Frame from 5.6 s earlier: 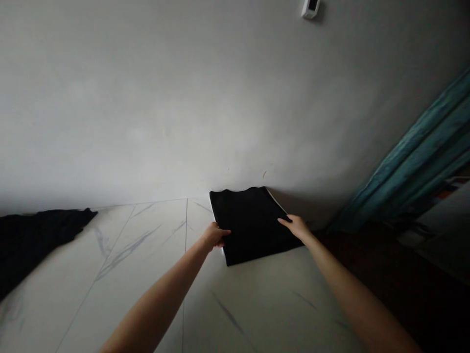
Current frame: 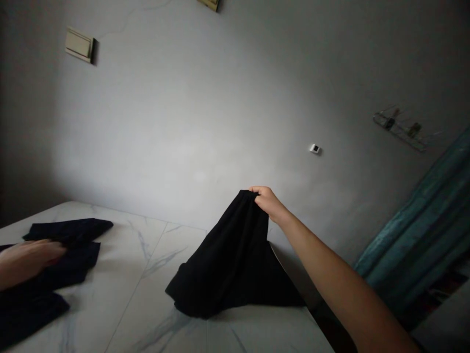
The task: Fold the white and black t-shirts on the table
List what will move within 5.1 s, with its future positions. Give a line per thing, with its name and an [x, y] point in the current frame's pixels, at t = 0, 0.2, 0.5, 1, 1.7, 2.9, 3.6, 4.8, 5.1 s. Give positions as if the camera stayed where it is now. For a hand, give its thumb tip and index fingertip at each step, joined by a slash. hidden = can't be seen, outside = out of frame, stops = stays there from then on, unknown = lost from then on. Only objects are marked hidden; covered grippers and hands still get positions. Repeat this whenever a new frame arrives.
black short-sleeved t-shirt: [228, 263] [218, 266] [202, 263] [186, 236] [181, 277] [168, 233] [172, 217] [167, 263] [167, 284]
right hand: [247, 199]/[243, 199] [229, 203]/[225, 201] [217, 211]/[214, 207] [239, 207]/[240, 208] [200, 212]/[199, 219] [246, 223]/[249, 220] [272, 179]/[268, 179] [239, 207]/[241, 211] [215, 232]/[217, 236]

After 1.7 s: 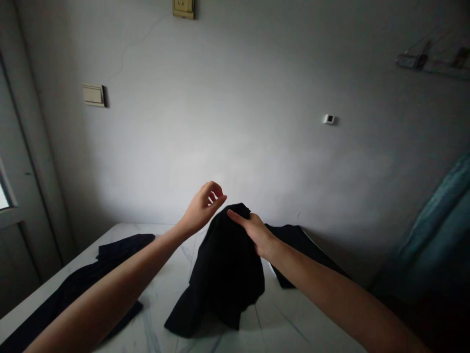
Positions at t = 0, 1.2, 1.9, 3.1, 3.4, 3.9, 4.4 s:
black short-sleeved t-shirt: [224, 270] [203, 234] [204, 220] [208, 260] [212, 279] [210, 284] [212, 299]
left hand: [229, 200]/[224, 199] [170, 168]/[161, 166] [163, 138]/[151, 136] unknown
right hand: [227, 211]/[227, 217] [272, 212]/[274, 209] [288, 164]/[283, 166] [261, 199]/[264, 202] [244, 226]/[246, 230] [241, 226]/[242, 226] [220, 281]/[221, 263]

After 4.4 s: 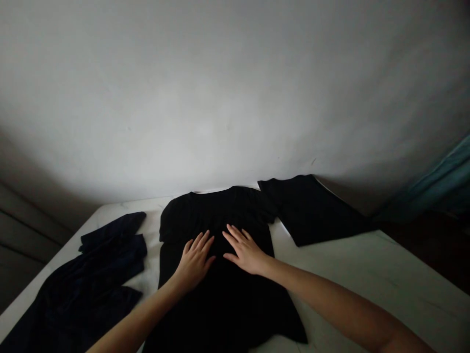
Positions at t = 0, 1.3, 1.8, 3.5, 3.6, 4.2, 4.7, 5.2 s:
black short-sleeved t-shirt: [220, 265] [221, 284] [220, 285] [215, 261] [215, 261] [215, 257] [215, 256] [216, 274]
left hand: [211, 254]/[213, 237] outside [196, 245]/[198, 230] [163, 218]/[165, 215] [162, 215]/[160, 214] [187, 199]/[185, 198] [191, 200]/[187, 196] [206, 228]/[200, 216]
right hand: [226, 252]/[224, 232] [318, 332]/[307, 319] [232, 244]/[233, 228] unknown

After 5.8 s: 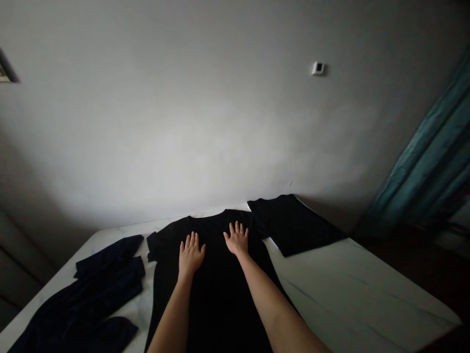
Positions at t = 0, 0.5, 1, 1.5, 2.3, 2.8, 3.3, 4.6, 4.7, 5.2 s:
left hand: [203, 245]/[198, 234] [202, 247]/[200, 235] [203, 246]/[199, 234] [204, 260]/[205, 245] outside/[174, 328] unknown
right hand: [225, 232]/[231, 223] [209, 254]/[204, 239] [222, 250]/[221, 238] [215, 254]/[214, 242] [251, 295]/[254, 269] [301, 324]/[298, 301] [269, 290]/[258, 275] [221, 212]/[219, 210] [213, 221]/[210, 218] [208, 236]/[205, 227]

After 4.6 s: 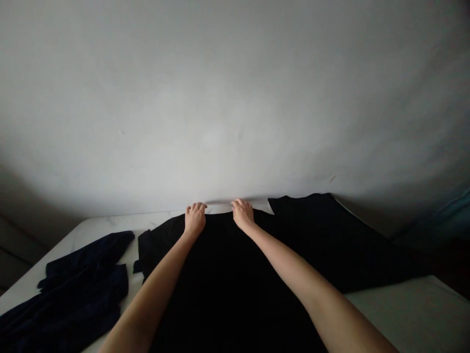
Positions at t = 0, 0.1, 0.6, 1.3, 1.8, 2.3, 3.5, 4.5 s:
black short-sleeved t-shirt: [222, 286] [223, 289] [223, 289] [219, 292] [217, 286] [215, 290] [222, 286] [223, 316]
left hand: [203, 213]/[208, 210] [207, 219]/[213, 212] [194, 230]/[198, 219] [154, 232]/[150, 233] [140, 235]/[140, 234] [152, 229]/[156, 225] [165, 221]/[162, 223] [195, 258]/[196, 241]
right hand: [234, 210]/[230, 208] [222, 222]/[218, 217] [214, 244]/[211, 229] [181, 231]/[180, 221] [175, 230]/[180, 217] [175, 229]/[179, 218] [248, 208]/[247, 205] [226, 258]/[228, 239]

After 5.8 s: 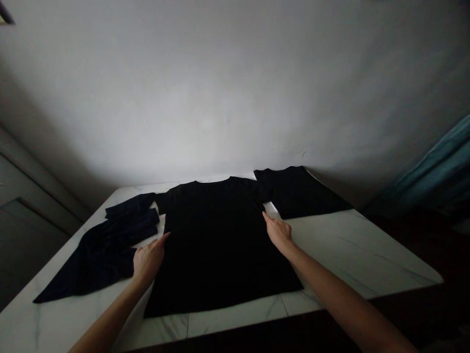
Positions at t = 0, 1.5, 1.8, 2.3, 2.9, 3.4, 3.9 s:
black short-sleeved t-shirt: [217, 242] [218, 238] [218, 238] [215, 232] [207, 232] stops
left hand: [161, 243]/[167, 233] [204, 211]/[203, 201] [194, 199]/[195, 191] [219, 188]/[219, 183] [255, 188]/[251, 181] stops
right hand: [269, 221]/[264, 214] [228, 201]/[234, 193] [230, 187]/[236, 181] [252, 181]/[253, 177] [266, 179]/[267, 179] [261, 187]/[266, 190] [259, 189]/[261, 189]

